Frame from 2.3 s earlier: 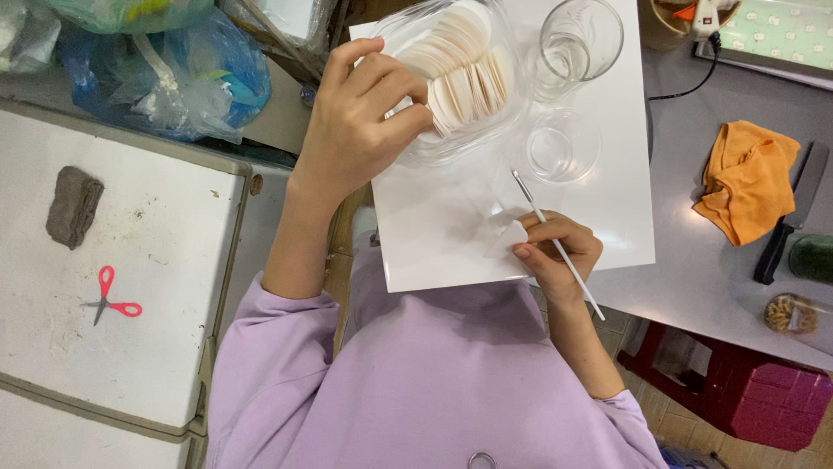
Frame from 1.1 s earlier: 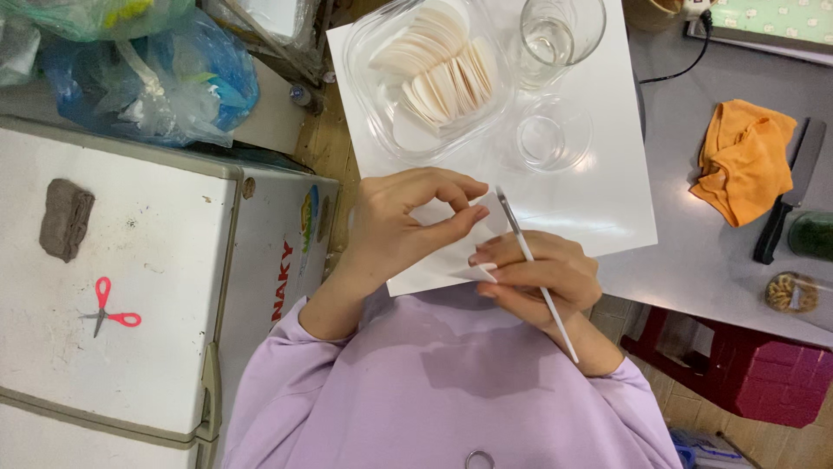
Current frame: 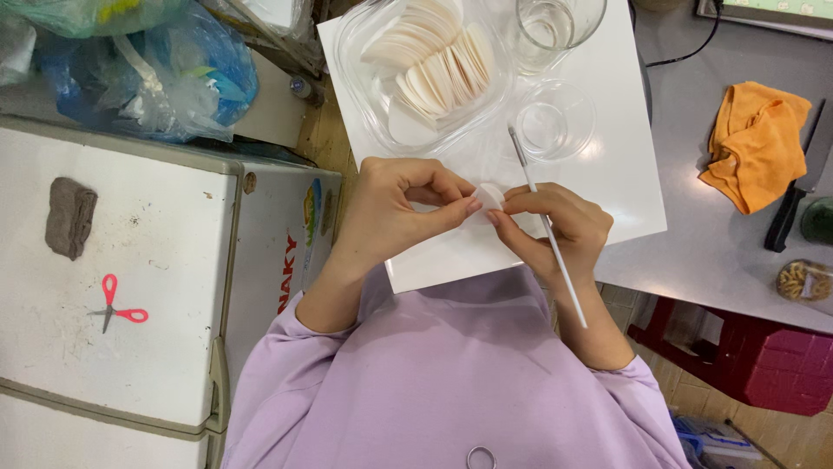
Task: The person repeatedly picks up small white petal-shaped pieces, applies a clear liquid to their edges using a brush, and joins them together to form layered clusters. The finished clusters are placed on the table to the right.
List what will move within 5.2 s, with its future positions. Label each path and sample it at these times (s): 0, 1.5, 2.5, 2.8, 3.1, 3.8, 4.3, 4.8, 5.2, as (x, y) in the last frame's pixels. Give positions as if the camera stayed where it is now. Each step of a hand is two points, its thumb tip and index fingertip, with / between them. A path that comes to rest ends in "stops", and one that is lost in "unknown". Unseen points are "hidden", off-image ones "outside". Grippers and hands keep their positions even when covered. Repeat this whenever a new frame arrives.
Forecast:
thin white paintbrush: (547, 227) (532, 220) (714, 275) (578, 295) (615, 288) (743, 263) (567, 235) (585, 233) (592, 246)
small white petal cluster: (489, 198) hidden hidden hidden (609, 235) hidden hidden hidden hidden
layered white petal cluster: hidden hidden (415, 120) (512, 257) (513, 221) (471, 215) (484, 210) (528, 255) (512, 232)
left hand: (473, 201)/(462, 202) (451, 219)/(451, 197) (403, 124)/(391, 126) (500, 244)/(520, 229) (503, 221)/(510, 204) (459, 223)/(444, 213) (479, 229)/(453, 219) (507, 292)/(516, 269) (500, 271)/(497, 232)
right hand: (492, 209)/(510, 206) (491, 201)/(494, 190) (696, 302)/(688, 251) (581, 260)/(584, 256) (518, 205)/(528, 196) (709, 212)/(763, 208) (521, 225)/(519, 202) (540, 223)/(543, 218) (490, 266)/(531, 241)

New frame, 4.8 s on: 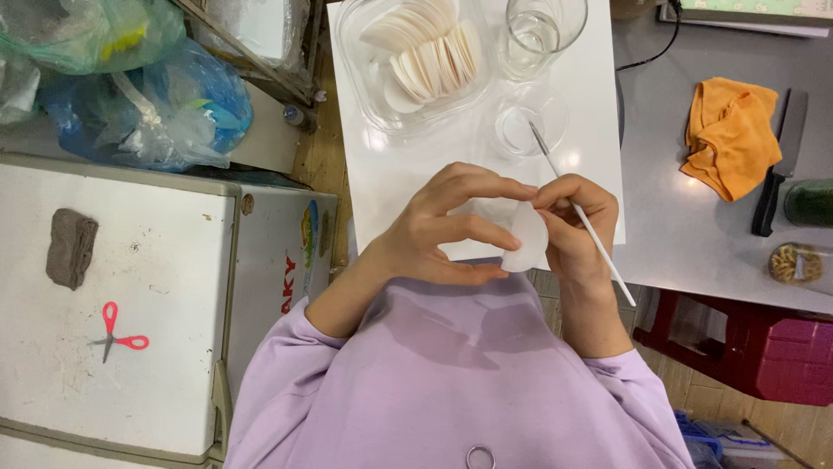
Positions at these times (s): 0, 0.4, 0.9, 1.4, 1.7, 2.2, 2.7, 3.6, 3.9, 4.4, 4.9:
thin white paintbrush: (582, 215) (587, 222) (586, 236) (581, 241) (584, 245) (580, 240) (700, 49) (629, 205) (620, 210) (616, 256) (485, 195)
layered white petal cluster: (526, 238) (507, 214) (519, 221) (514, 227) (519, 226) (516, 217) (448, 188) (480, 191) (482, 195) (481, 187) (396, 175)
left hand: (507, 274)/(513, 248) (499, 252)/(491, 213) (497, 269)/(508, 220) (494, 271)/(498, 214) (490, 261)/(499, 218) (485, 250)/(498, 210) (411, 197)/(445, 174) (438, 184)/(471, 179) (439, 188)/(472, 184) (445, 188)/(473, 179) (369, 202)/(384, 167)
right hand: (536, 210)/(539, 204) (489, 251)/(527, 222) (488, 235)/(520, 228) (485, 251)/(517, 234) (480, 258)/(512, 245) (484, 237)/(511, 232) (662, 50)/(668, 44) (624, 230)/(604, 190) (608, 230)/(585, 195) (575, 236)/(583, 216) (471, 233)/(463, 189)

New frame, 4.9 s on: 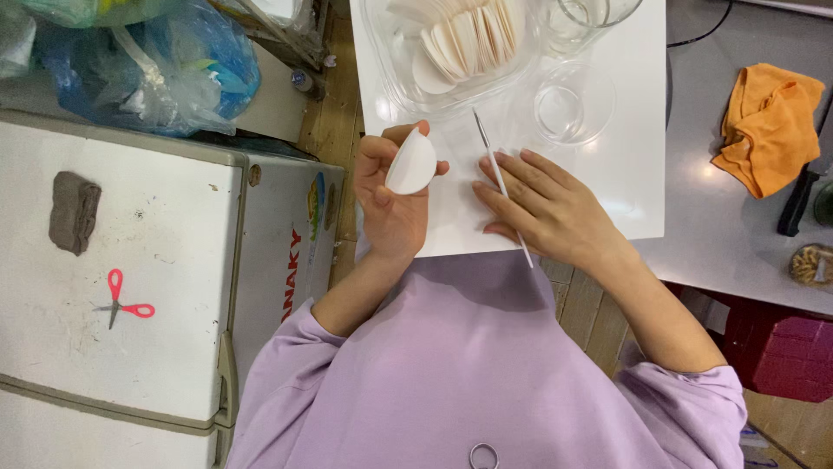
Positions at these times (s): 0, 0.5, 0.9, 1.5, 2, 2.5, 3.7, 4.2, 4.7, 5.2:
thin white paintbrush: (502, 188) (522, 204) (541, 202) (572, 229) (579, 191) (583, 168) outside (675, 165) (623, 198) (608, 250)
layered white petal cluster: (411, 163) (395, 149) (408, 152) (491, 193) (494, 177) (486, 181) (464, 157) (458, 149) (476, 162) (474, 159)
white petal piece: hidden (485, 182) (494, 175) (499, 196) hidden hidden hidden hidden hidden hidden
left hand: (382, 191)/(398, 153) (365, 175)/(382, 137) (376, 174)/(400, 132) (471, 208)/(486, 175) (477, 197)/(488, 175) (498, 186)/(493, 170) (452, 152)/(453, 133) (446, 142)/(456, 125) (461, 154)/(474, 137) (462, 153)/(473, 134)
right hand: (485, 226)/(480, 180) (511, 206)/(523, 208) (509, 186)/(534, 209) (511, 211)/(547, 241) (512, 189)/(546, 218) (510, 166)/(553, 203) outside (663, 148)/(663, 144) (596, 186)/(593, 165) (576, 234)/(565, 222)

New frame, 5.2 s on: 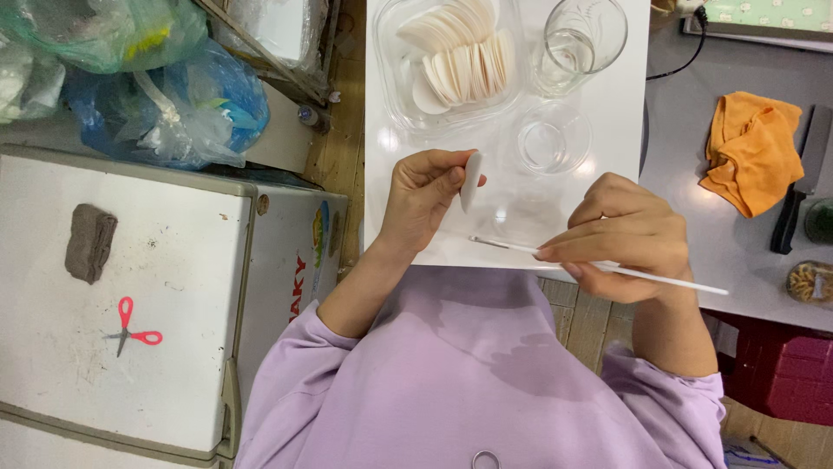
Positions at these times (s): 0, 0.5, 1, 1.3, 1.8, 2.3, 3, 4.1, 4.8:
thin white paintbrush: (596, 264) (566, 213) (586, 211) (594, 211) (586, 205) (584, 197) (574, 200) (562, 197) (573, 209)
layered white petal cluster: (470, 181) (517, 237) (543, 222) (542, 224) (520, 199) (522, 188) (519, 187) (513, 196) (529, 238)
white petal piece: hidden hidden (424, 89) (413, 65) (505, 185) hidden hidden hidden hidden
left hand: (459, 176)/(469, 158) (497, 216)/(503, 201) (419, 84)/(413, 83) (389, 82)/(379, 86) (495, 190)/(488, 196) (502, 192)/(493, 197) (505, 183)/(501, 169) (517, 193)/(510, 181) (511, 211)/(523, 212)
right hand: (566, 250)/(555, 239) (525, 231)/(528, 217) (553, 221)/(555, 206) (556, 224)/(566, 212) (532, 195)/(548, 186) (536, 185)/(548, 176) (530, 186)/(545, 181) (514, 204)/(525, 195) (538, 228)/(542, 216)

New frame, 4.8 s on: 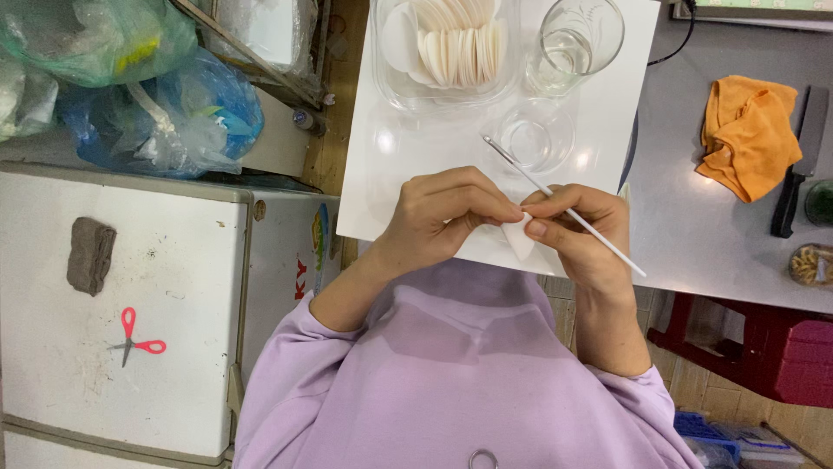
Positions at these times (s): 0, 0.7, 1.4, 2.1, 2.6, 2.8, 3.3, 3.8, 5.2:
thin white paintbrush: (564, 205) (569, 214) (568, 217) (563, 216) (562, 221) (557, 232) (752, 164) (680, 157) (596, 220)
layered white petal cluster: (519, 236) (523, 239) (523, 237) (509, 219) (501, 214) (498, 215) (722, 125) (635, 159) hidden
left hand: (500, 210)/(511, 210) (515, 281)/(529, 216) (499, 276)/(519, 217) (517, 254)/(503, 183) (506, 252)/(493, 174) (507, 254)/(495, 179) (483, 264)/(471, 183) outside (368, 93)/(357, 81)
right hand: (530, 225)/(533, 213) (539, 259)/(556, 238) (542, 253)/(559, 233) (538, 262)/(544, 237) (540, 265)/(544, 239) (523, 270)/(540, 245) (707, 135)/(739, 148) (660, 134)/(666, 142) (559, 191)/(552, 182)

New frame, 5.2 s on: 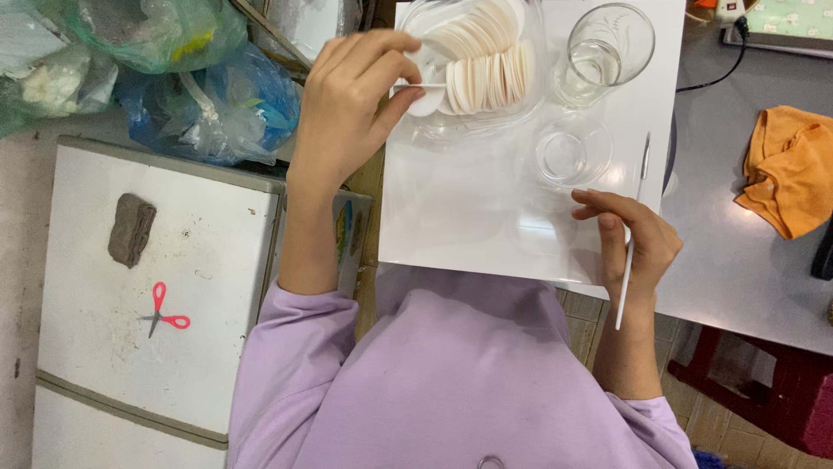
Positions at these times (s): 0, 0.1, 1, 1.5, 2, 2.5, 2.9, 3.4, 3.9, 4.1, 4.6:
thin white paintbrush: (633, 234) (628, 235) (613, 235) (638, 263) (632, 261) (625, 260) (617, 251) (616, 284) (611, 286) (614, 283) (785, 129)
folded white petal pieces: (424, 89) (438, 132) (584, 262) (564, 249) (559, 257) (554, 253) (513, 226) (553, 250) (557, 244) (561, 242) (485, 216)
left hand: (416, 94)/(407, 82) (436, 122)/(424, 113) (549, 274)/(553, 255) (550, 269)/(552, 252) (543, 286)/(536, 251) (535, 285)/(533, 240) (496, 259)/(495, 198) (525, 285)/(540, 233) (524, 261)/(547, 231) (524, 260)/(547, 231) (446, 218)/(484, 204)
right hand: (597, 202)/(590, 193) (579, 206)/(583, 195) (651, 279)/(592, 241) (570, 254)/(590, 240) (573, 278)/(587, 228) (564, 260)/(579, 227) (556, 236)/(579, 230) (527, 253)/(553, 258) (515, 265)/(541, 263) (520, 262)/(543, 259) (718, 98)/(691, 77)

